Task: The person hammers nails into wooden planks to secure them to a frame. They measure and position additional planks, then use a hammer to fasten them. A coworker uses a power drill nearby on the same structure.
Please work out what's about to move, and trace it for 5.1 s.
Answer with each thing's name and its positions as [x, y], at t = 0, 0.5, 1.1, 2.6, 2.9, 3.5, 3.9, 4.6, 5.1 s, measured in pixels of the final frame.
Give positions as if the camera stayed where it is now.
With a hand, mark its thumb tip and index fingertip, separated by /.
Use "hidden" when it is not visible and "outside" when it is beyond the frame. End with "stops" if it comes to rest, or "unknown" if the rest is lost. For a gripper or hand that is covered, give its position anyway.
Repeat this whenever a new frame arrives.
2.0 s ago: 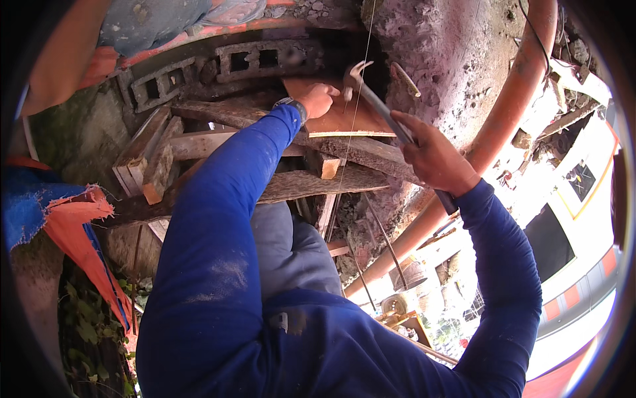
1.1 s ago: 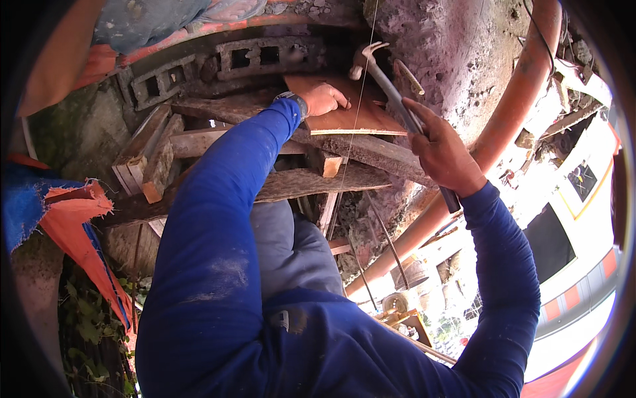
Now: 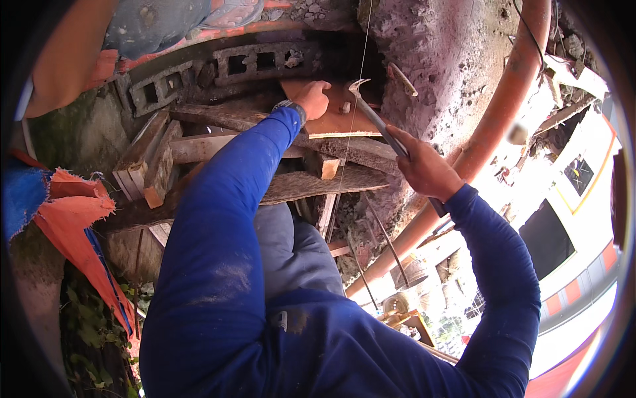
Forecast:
claw hammer with metal handle: [390, 136] [405, 111] [390, 126] [338, 288] [326, 284] [321, 296] [352, 316] [354, 324] [356, 331]
left hand: [320, 97]/[327, 86] [319, 96]/[326, 84] [319, 98]/[326, 86] [360, 96]/[361, 92] [354, 85]/[356, 80] [297, 172]/[288, 143] [267, 225]/[261, 197] [162, 198]/[160, 184] [135, 209]/[139, 200]
right hand: [400, 152]/[390, 120] [411, 144]/[401, 112] [409, 147]/[397, 114] [333, 321]/[342, 301] [320, 313]/[327, 294] [313, 310]/[317, 299] [333, 328]/[345, 318] [317, 310]/[320, 306] [344, 339]/[352, 327]

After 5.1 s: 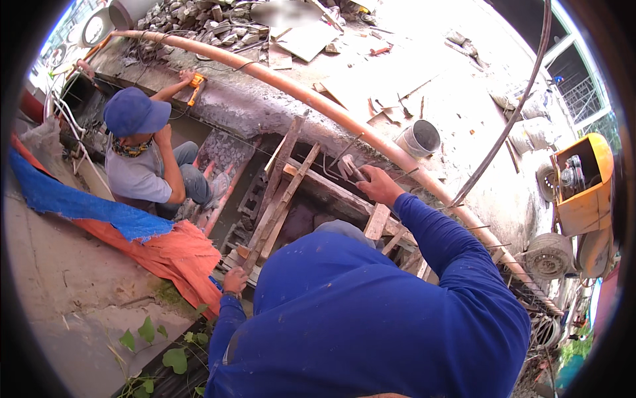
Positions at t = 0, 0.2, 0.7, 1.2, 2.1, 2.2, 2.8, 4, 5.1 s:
claw hammer with metal handle: [362, 177] [360, 197] [419, 143] [442, 130] [412, 119] [408, 118] hidden hidden hidden
left hand: [243, 268]/[244, 265] [243, 263]/[243, 258] [241, 227]/[240, 223] [241, 213]/[237, 213] [271, 271]/[268, 275] [273, 281]/[271, 285] [264, 272]/[263, 272] [184, 280]/[194, 273] [184, 281]/[194, 272]
right hand: [364, 188]/[365, 182] [361, 212]/[361, 208] [413, 150]/[413, 140] [438, 130]/[440, 127] [419, 125]/[420, 123] [413, 128]/[413, 127] [364, 130]/[363, 128] [273, 215]/[276, 213] [274, 217]/[278, 215]

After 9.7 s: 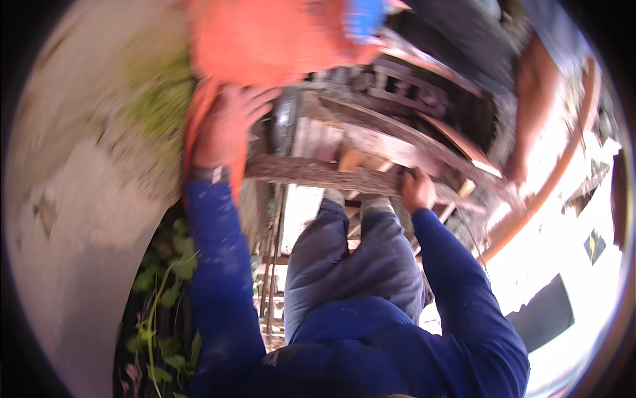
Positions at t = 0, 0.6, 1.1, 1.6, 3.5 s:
left hand: [219, 85]/[255, 75] [205, 87]/[242, 72] [233, 90]/[244, 88] [319, 235]/[315, 223] [460, 226]/[457, 210]
right hand: [410, 177]/[411, 175] [404, 174]/[405, 171] [397, 172]/[397, 167] [423, 216]/[421, 205] [481, 290]/[481, 285]

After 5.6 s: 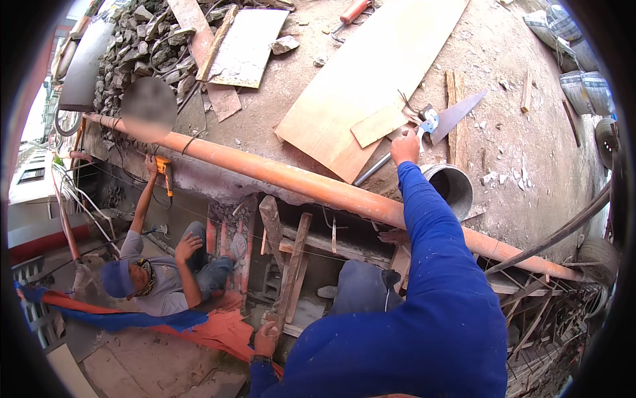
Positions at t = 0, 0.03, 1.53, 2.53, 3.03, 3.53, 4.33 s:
tape measure: [423, 112] [423, 112] [371, 84] [260, 387] [283, 337] [288, 283] [259, 264]
left hand: [271, 335]/[272, 323] [271, 336]/[272, 324] [278, 312]/[277, 307] [263, 361]/[260, 359] [245, 385]/[247, 386] [256, 357]/[258, 356] [233, 340]/[232, 335]
right hand: [400, 137]/[408, 132] [395, 141]/[401, 136] [371, 90]/[365, 66] [256, 367]/[248, 359] [297, 262]/[298, 255] [295, 277]/[299, 270] [263, 258]/[266, 253]

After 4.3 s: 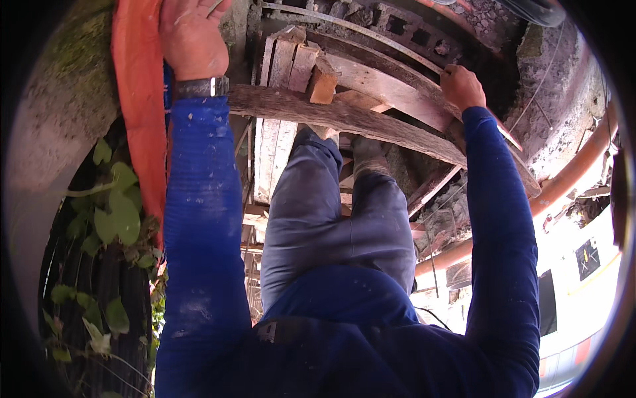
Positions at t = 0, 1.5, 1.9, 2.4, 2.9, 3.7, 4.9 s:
tape measure: [449, 76] [394, 51] [404, 61] [480, 217] [474, 301] [424, 301] [478, 334]
long plywood sheet: [524, 216] [524, 216] [524, 216] [524, 216] [524, 216] [524, 233] [513, 375]
left hand: [172, 1]/outside outside outside [321, 62]/[314, 46] [509, 228]/[508, 219] [550, 212]/[550, 201] outside
right hand: [447, 73]/[445, 72] [389, 50]/[393, 51] [405, 66]/[406, 68] [475, 226]/[476, 216] [475, 299]/[475, 298] [427, 299]/[427, 298] [483, 332]/[481, 340]

